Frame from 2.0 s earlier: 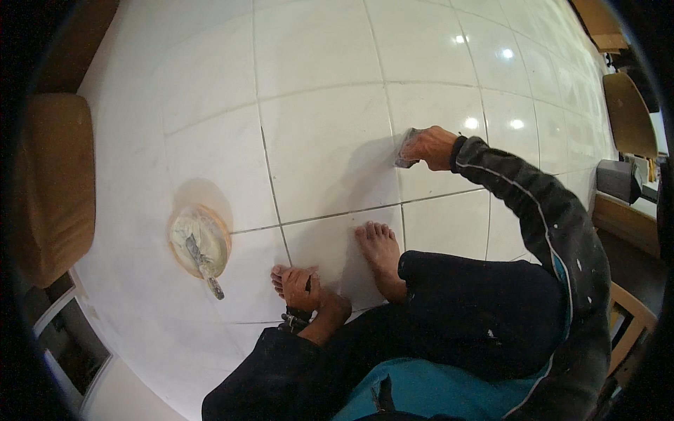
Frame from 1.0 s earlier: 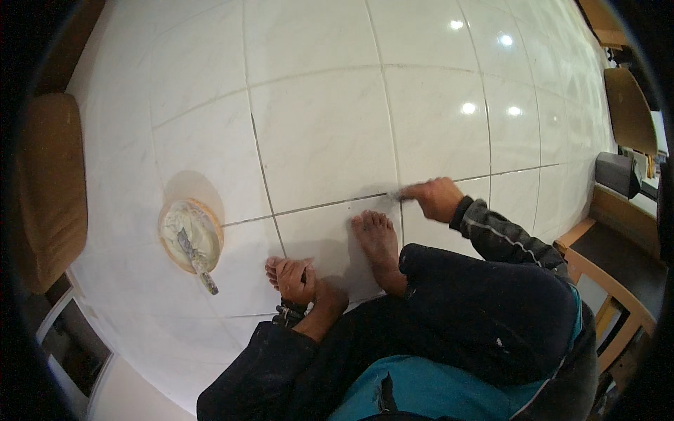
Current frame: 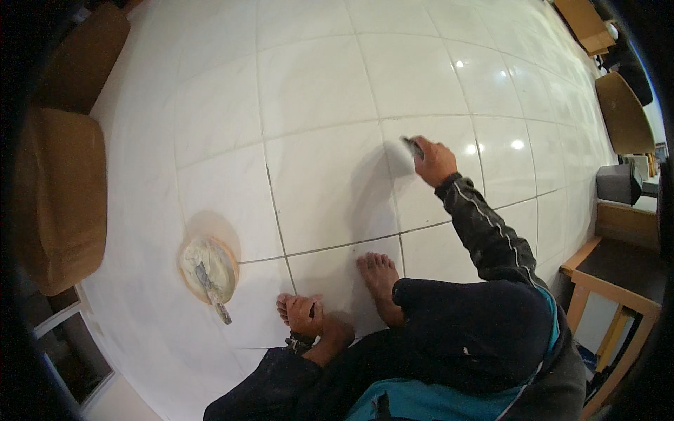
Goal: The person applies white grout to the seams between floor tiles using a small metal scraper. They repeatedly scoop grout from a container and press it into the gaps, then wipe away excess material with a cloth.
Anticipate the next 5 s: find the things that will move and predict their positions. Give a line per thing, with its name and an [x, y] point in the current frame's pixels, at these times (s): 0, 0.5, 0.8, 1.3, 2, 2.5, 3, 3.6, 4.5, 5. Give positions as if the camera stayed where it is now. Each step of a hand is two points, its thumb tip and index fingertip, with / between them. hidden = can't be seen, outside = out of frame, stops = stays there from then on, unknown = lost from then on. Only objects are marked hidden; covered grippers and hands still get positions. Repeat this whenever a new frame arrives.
small metal grout scraper: [412, 147] [399, 113] [376, 136] [424, 114] [458, 151] [400, 148] [355, 162] [335, 177] [467, 266] [470, 282]
left hand: [319, 305]/[318, 301] [319, 306]/[318, 300] [318, 305]/[318, 300] [318, 305]/[317, 300] [303, 300]/[303, 295] [318, 305]/[318, 299] [325, 310]/[325, 302] [299, 305]/[289, 298] [198, 175]/[181, 162] [196, 180]/[181, 166]
right hand: [418, 153]/[415, 143] [403, 132]/[403, 118] [394, 143]/[384, 135] [433, 123]/[428, 112] [467, 145]/[461, 142] [406, 141]/[403, 140] [362, 158]/[358, 154] [340, 169]/[333, 163] [378, 256]/[387, 248] [371, 261]/[388, 251]

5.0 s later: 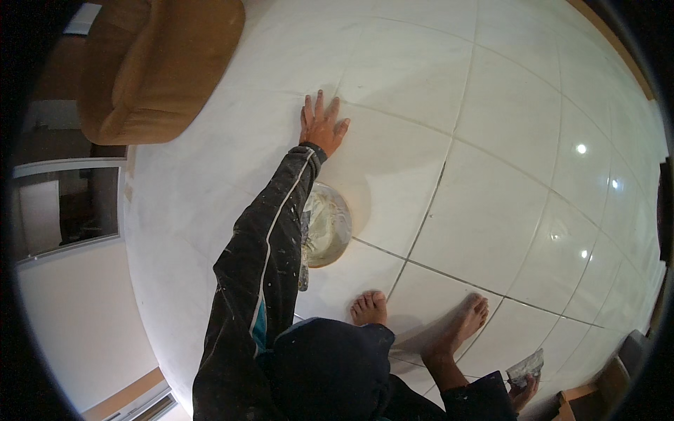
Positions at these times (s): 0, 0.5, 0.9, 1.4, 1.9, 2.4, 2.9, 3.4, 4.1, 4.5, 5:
left hand: [346, 121]/[337, 98] [355, 126]/[349, 102] [357, 126]/[344, 100] [371, 129]/[361, 103] [381, 131]/[375, 104] [390, 134]/[386, 106] unknown

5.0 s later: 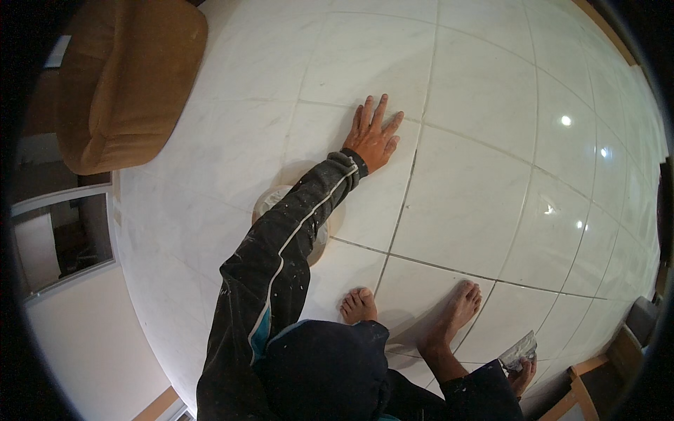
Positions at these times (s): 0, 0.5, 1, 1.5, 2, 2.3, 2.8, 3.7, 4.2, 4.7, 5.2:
small metal grout scraper: [518, 352] [517, 352] [517, 351] [519, 307] [456, 233] [455, 239] [463, 158] [396, 112] [432, 146] [428, 102] [413, 202]
left hand: [395, 138]/[400, 113] [408, 139]/[415, 115] [417, 160]/[426, 134] [432, 212]/[464, 235] [412, 288]/[424, 232] [415, 302]/[418, 252] [398, 315]/[402, 293] [399, 325]/[401, 309] [396, 322]/[401, 306] [375, 282]/[382, 260] [403, 324]/[412, 308]
right hand: [461, 287]/[468, 285] [469, 290]/[473, 287] [467, 290]/[471, 289] [525, 317]/[528, 297] [475, 241]/[469, 222] [471, 244]/[463, 231] [471, 165]/[471, 151] [414, 110]/[395, 115] [450, 142]/[435, 141] [440, 105]/[429, 97] [435, 202]/[414, 196]

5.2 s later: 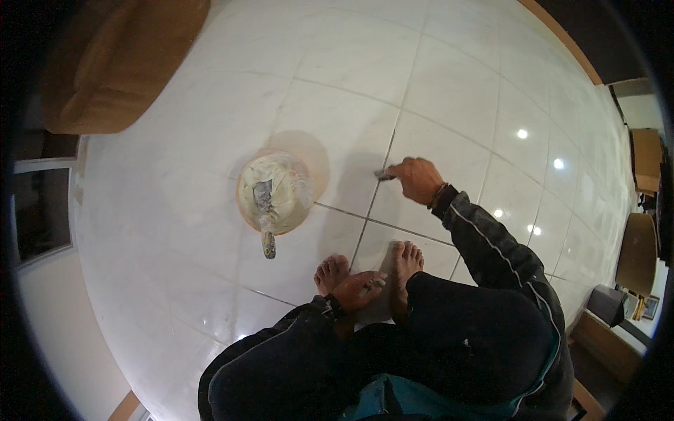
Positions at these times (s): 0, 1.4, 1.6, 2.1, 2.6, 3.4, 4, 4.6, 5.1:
small metal grout scraper: [385, 174] [381, 152] [386, 178] [405, 129] [406, 119] [393, 195] [405, 147] [403, 111] [373, 207]
left hand: [378, 289]/[385, 274] [375, 281]/[379, 266] [375, 281]/[379, 266] [375, 279]/[377, 265] [372, 281]/[375, 266] [373, 279]/[376, 264] [371, 279]/[373, 264] [370, 277]/[373, 263] [364, 237]/[357, 208]
right hand: [406, 174]/[387, 169] [401, 161]/[389, 151] [403, 177]/[391, 171] [418, 142]/[401, 127] [421, 129]/[411, 117] [411, 191]/[395, 187] [423, 156]/[401, 148] [415, 126]/[406, 110] [390, 212]/[375, 202]

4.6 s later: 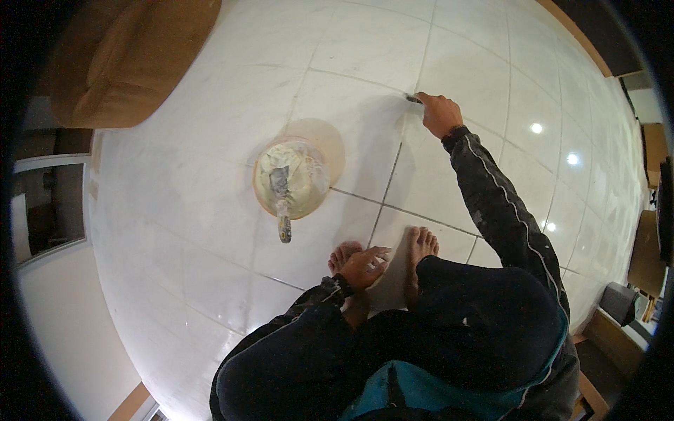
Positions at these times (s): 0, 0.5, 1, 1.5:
small metal grout scraper: [414, 99] [387, 193] [400, 196] [388, 204]
left hand: [384, 264]/[387, 250] [378, 223]/[371, 193] [390, 196]/[390, 163] [380, 214]/[379, 188]
right hand: [427, 113]/[417, 99] [404, 198]/[389, 188] [511, 139]/[486, 132] [598, 307]/[559, 290]

